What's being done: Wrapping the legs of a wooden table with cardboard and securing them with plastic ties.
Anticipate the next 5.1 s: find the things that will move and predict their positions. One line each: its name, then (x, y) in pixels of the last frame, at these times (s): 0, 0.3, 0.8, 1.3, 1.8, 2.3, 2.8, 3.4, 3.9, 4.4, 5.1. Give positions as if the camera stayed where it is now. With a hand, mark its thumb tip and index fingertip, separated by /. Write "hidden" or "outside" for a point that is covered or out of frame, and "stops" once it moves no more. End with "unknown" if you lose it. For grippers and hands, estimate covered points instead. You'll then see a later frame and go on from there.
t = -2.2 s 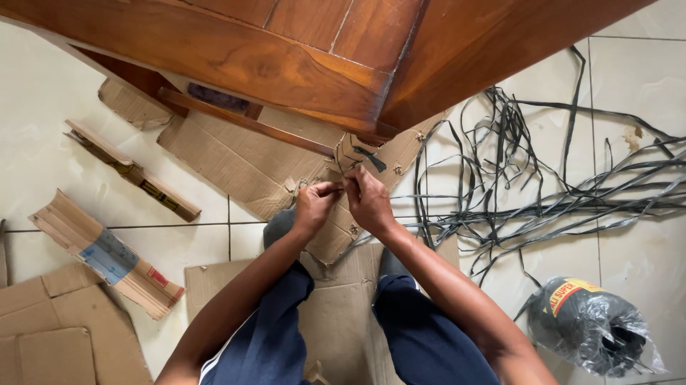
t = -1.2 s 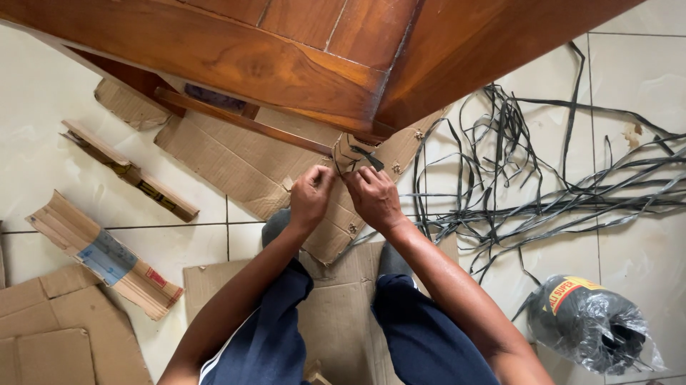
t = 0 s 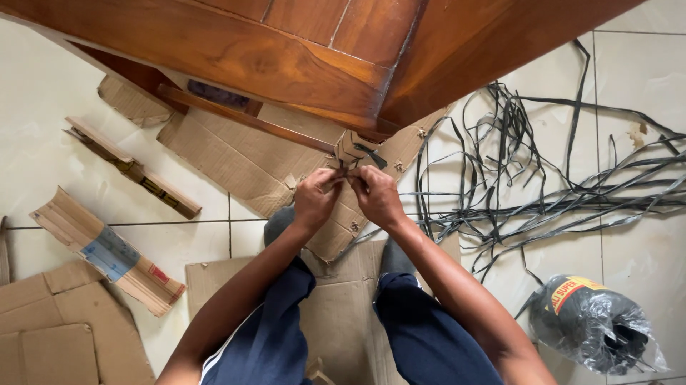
left hand: (343, 182)/(343, 171) (344, 180)/(340, 178) (338, 176)/(333, 175) (338, 178)/(334, 174) (337, 180)/(335, 173) (347, 182)/(348, 176) (334, 164)/(340, 170) (351, 167)/(346, 169) (350, 170)/(347, 167) (350, 172)/(346, 169) (346, 174)/(344, 167)
right hand: (351, 178)/(352, 175) (353, 181)/(354, 176) (367, 159)/(378, 159) (370, 155)/(377, 151) (368, 165)/(372, 162) (361, 176)/(356, 168) (353, 174)/(352, 168) (360, 172)/(356, 170) (360, 169)/(358, 166) (357, 175)/(354, 167) (353, 178)/(349, 174)

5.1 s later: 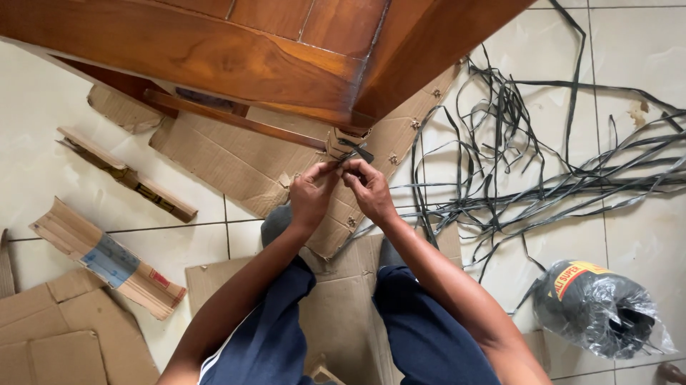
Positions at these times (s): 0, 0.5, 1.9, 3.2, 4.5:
black plastic tie: hidden hidden hidden (473, 187) (377, 195)
left hand: (338, 171)/(335, 164) (337, 167)/(337, 165) (344, 163)/(347, 164) (341, 212)/(343, 212) (351, 201)/(350, 207)
right hand: (346, 175)/(341, 170) (346, 175)/(346, 172) (349, 184)/(352, 186) (479, 191)/(484, 173) (395, 178)/(396, 191)

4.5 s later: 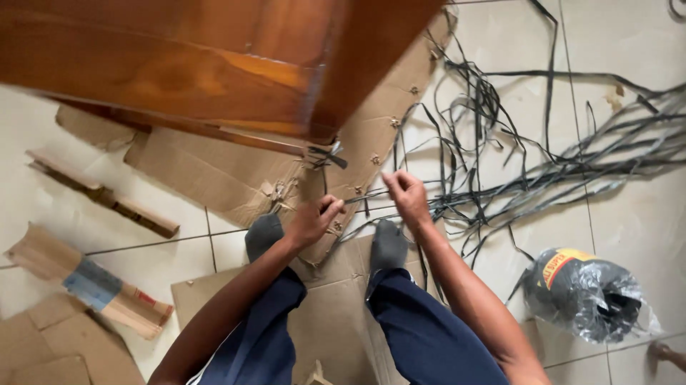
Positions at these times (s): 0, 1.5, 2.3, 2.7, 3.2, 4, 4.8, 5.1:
black plastic tie: (366, 197) (327, 157) (326, 146) (312, 163) (318, 170) (313, 197) stops
left hand: (340, 205)/(340, 210) (295, 164)/(293, 147) (303, 154)/(303, 135) (282, 158)/(281, 161) (301, 174)/(299, 158) (303, 181)/(305, 182) (318, 191)/(316, 192) (318, 192)/(318, 192)
right hand: (383, 178)/(385, 191) (373, 130)/(371, 126) (343, 131)/(343, 128) (355, 146)/(352, 139) (337, 158)/(336, 154) (316, 202)/(317, 199) (327, 191)/(326, 185) (322, 196)/(325, 190)

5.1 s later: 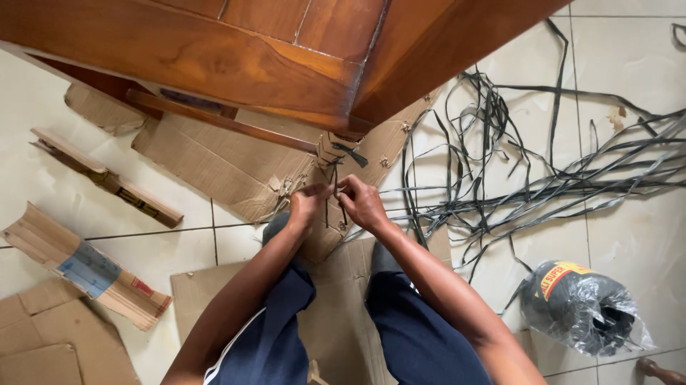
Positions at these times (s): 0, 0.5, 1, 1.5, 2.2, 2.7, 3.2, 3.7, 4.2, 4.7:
black plastic tie: (329, 197) (334, 198) (327, 181) (334, 178) (327, 182) (329, 171) (331, 171) (329, 172) (329, 164) (328, 173)
left hand: (330, 189)/(331, 190) (329, 209)/(331, 204) (317, 185)/(317, 181) (308, 166)/(329, 172) (319, 188)/(315, 183) (309, 182)/(305, 184) (311, 192)/(317, 179) (310, 194)/(319, 187) (302, 182)/(310, 174) (315, 201)/(321, 183)
right hand: (338, 193)/(341, 188) (338, 185)/(341, 187) (334, 187)/(339, 188) (340, 176)/(339, 176) (334, 182)/(332, 179) (348, 165)/(352, 165) (348, 168)/(349, 169) (349, 174)/(343, 178) (352, 160)/(344, 164) (348, 178)/(340, 173)

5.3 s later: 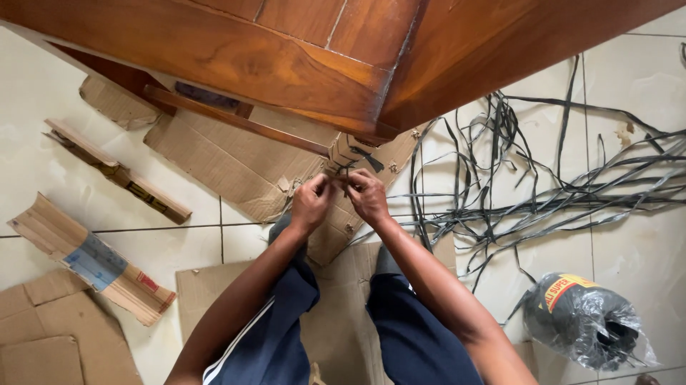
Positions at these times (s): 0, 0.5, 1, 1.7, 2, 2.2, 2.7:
left hand: (333, 182)/(331, 184) (339, 172)/(337, 177) (337, 173)/(338, 176) (332, 180)/(337, 174) (331, 180)/(335, 174) (325, 169)/(327, 169) (319, 168)/(319, 168)
right hand: (343, 184)/(339, 178) (344, 178)/(342, 182) (346, 174)/(347, 173) (345, 182)/(343, 181) (347, 180)/(347, 177) (350, 178)/(353, 175) (355, 170)/(361, 170)

